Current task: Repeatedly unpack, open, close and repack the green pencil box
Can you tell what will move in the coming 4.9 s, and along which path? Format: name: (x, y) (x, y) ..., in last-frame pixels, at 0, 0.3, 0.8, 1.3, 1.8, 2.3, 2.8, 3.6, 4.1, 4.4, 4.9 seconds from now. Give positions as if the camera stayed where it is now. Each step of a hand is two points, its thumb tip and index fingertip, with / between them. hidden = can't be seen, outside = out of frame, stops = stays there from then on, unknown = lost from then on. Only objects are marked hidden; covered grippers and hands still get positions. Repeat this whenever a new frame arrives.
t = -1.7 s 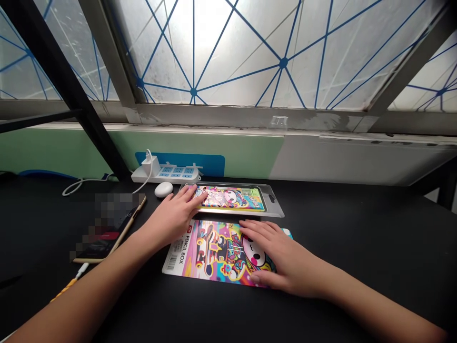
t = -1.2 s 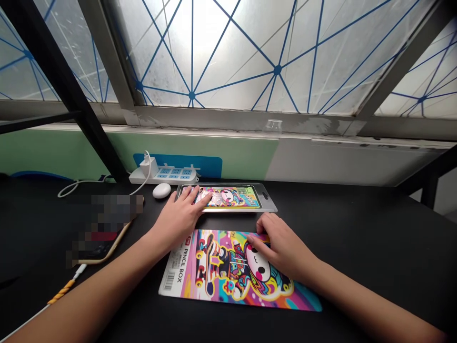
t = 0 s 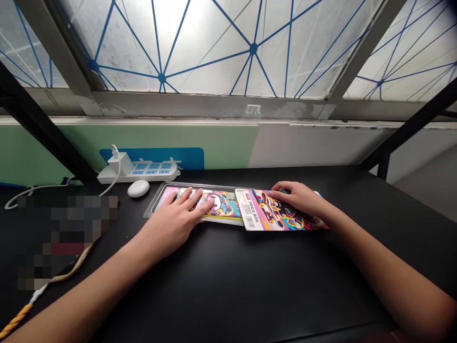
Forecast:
green pencil box with cartoon lids: (206, 205) (197, 209) (198, 210) (199, 211) (202, 216) (210, 220) (212, 222) hidden hidden hidden hidden
printed cardboard backing card: (286, 210) (287, 212) (299, 211) (298, 214) (288, 226) (288, 226) (284, 227) (219, 217) (224, 216) (223, 215) (216, 202)
clear plastic blister tray: (207, 206) (199, 211) (200, 212) (202, 213) (203, 218) (212, 223) (214, 223) hidden hidden hidden hidden
left hand: (194, 214)/(212, 202) (198, 227)/(207, 207) (205, 234)/(211, 204) (203, 235)/(211, 205) (209, 244)/(216, 211) (185, 195)/(197, 194) (142, 181)/(169, 172) (157, 182)/(161, 174) (175, 194)/(169, 184) (177, 192)/(171, 185) (164, 177)/(174, 181)
right hand: (267, 192)/(271, 197) (264, 193)/(267, 197) (263, 193)/(266, 198) (267, 196)/(273, 203) (257, 200)/(263, 208) (261, 204)/(269, 210) (258, 215)/(258, 202) (184, 208)/(194, 194) (238, 196)/(245, 198) (238, 192)/(247, 202) (241, 189)/(255, 187)

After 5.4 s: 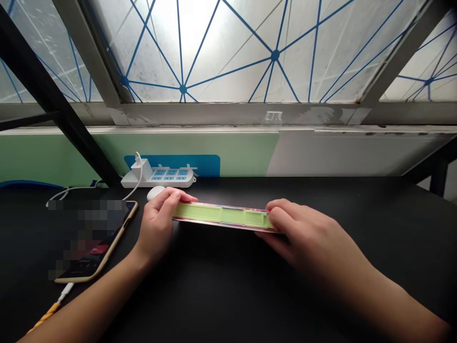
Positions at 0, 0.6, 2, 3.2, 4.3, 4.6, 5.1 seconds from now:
green pencil box with cartoon lids: (223, 216) (230, 222) (230, 214) (234, 213) hidden hidden hidden
printed cardboard backing card: (224, 226) (232, 243) (231, 236) (235, 190) (233, 211) stops
clear plastic blister tray: (225, 216) (232, 221) (231, 215) (236, 212) hidden hidden hidden
left hand: (180, 190)/(192, 201) (214, 237)/(218, 205) (212, 229)/(229, 224) (204, 222)/(219, 199) (204, 217)/(198, 222) (180, 202)/(176, 200) (187, 199)/(183, 191)
right hand: (265, 225)/(274, 232) (263, 242)/(245, 222) (261, 233)/(257, 200) (262, 233)/(265, 192) (254, 227)/(251, 214) (278, 200)/(284, 206) (279, 207)/(294, 214)

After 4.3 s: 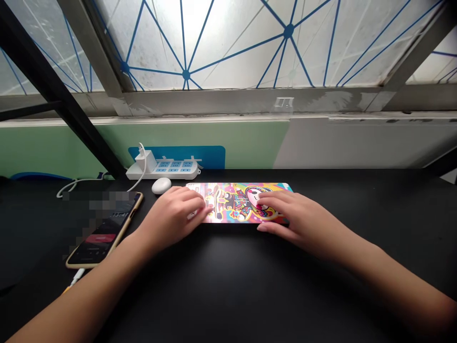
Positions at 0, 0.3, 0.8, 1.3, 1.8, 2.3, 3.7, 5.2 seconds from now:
printed cardboard backing card: (239, 203) (242, 203) (242, 203) (245, 203) (264, 199) (269, 198) (284, 200) (302, 278)
left hand: (209, 209)/(203, 213) (185, 193)/(181, 192) (192, 190)/(188, 183) (193, 189)/(188, 184) (185, 189)/(184, 188) (214, 213)/(215, 197) (199, 209)/(205, 195) (197, 185)/(204, 187)
right hand: (261, 220)/(258, 207) (286, 193)/(293, 198) (288, 199)/(303, 207) (290, 200)/(304, 207) (303, 197)/(318, 204) (254, 218)/(247, 193) (324, 217)/(299, 200) (299, 266)/(259, 243)

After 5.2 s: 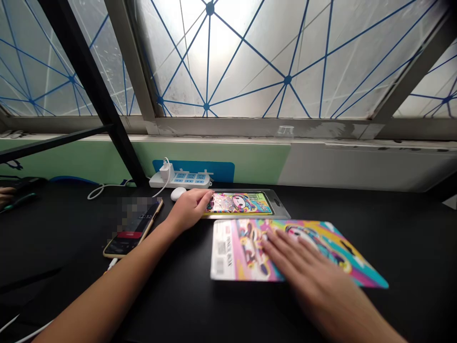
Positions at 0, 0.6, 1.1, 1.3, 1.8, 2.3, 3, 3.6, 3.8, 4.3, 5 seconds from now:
green pencil box with cartoon lids: (236, 203) (238, 204) (238, 202) (240, 203) (241, 204) (240, 205) (235, 203) (244, 245) (247, 247) (257, 258) (258, 253)
printed cardboard backing card: (291, 252) (245, 246) (253, 242) (251, 240) (251, 238) (246, 220) stops
left hand: (213, 195)/(217, 196) (217, 206)/(218, 196) (212, 212)/(222, 198) (211, 214)/(223, 199) (220, 218)/(223, 199) (219, 213)/(222, 199) (212, 208)/(209, 181) (203, 255)/(213, 247) (209, 268)/(215, 237) (210, 272)/(205, 212) (212, 273)/(210, 223)
right hand: (298, 266)/(264, 243) (229, 266)/(222, 235) (236, 265)/(229, 232) (237, 264)/(230, 234) (238, 254)/(236, 241) (259, 210)/(259, 199) (260, 210)/(263, 199) (297, 260)/(286, 256) (288, 269)/(283, 252) (299, 232)/(291, 238) (306, 280)/(296, 230)

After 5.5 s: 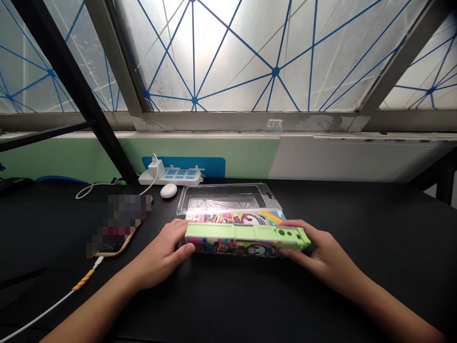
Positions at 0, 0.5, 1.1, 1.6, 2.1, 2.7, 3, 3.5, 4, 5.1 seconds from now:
green pencil box with cartoon lids: (245, 238) (244, 234) (239, 233) (238, 232) (239, 239) (241, 238) (241, 235) (235, 192) (227, 198) (218, 192)
printed cardboard backing card: (236, 219) (236, 219) (236, 219) (236, 219) (236, 219) (236, 219) (236, 219) (236, 219) (236, 219) (247, 230)
left hand: (197, 243)/(203, 233) (201, 256)/(196, 249) (198, 253)/(193, 236) (197, 253)/(193, 211) (188, 235)/(197, 221) (186, 234)/(197, 218) (190, 240)/(194, 212) (205, 208)/(195, 175) (203, 201)/(197, 186) (199, 202)/(208, 190)
right hand: (282, 247)/(278, 227) (276, 223)/(274, 217) (235, 223)/(232, 220) (241, 215)/(235, 216) (259, 278)/(256, 276) (292, 256)/(282, 219) (285, 250)/(282, 220) (275, 214)/(278, 188) (255, 211)/(251, 193) (238, 239)/(234, 225)

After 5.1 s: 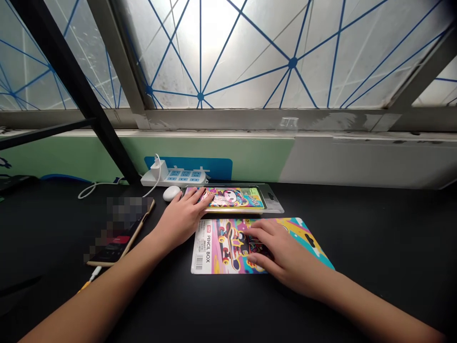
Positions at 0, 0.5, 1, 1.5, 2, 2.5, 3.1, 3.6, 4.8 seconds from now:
green pencil box with cartoon lids: (225, 198) (228, 199) (229, 206) (234, 217) (233, 215) (233, 214) (231, 216) (233, 216) (242, 230)
printed cardboard backing card: (258, 246) (269, 276) (298, 274) (321, 232) (338, 230) (355, 229) (333, 237) (332, 238) (326, 246)
clear plastic blister tray: (231, 200) (233, 199) (236, 207) (244, 221) (244, 220) (245, 218) (244, 220) (245, 220) (247, 233)
left hand: (204, 208)/(214, 195) (204, 209)/(212, 196) (200, 214)/(216, 202) (222, 233)/(227, 206) unknown
right hand: (249, 255)/(243, 236) (252, 237)/(263, 239) (279, 223)/(297, 236) (291, 207)/(293, 212) (303, 205)/(312, 213) (308, 203)/(316, 209) (298, 208)/(309, 218) (296, 207)/(311, 220) (295, 228)/(302, 223)

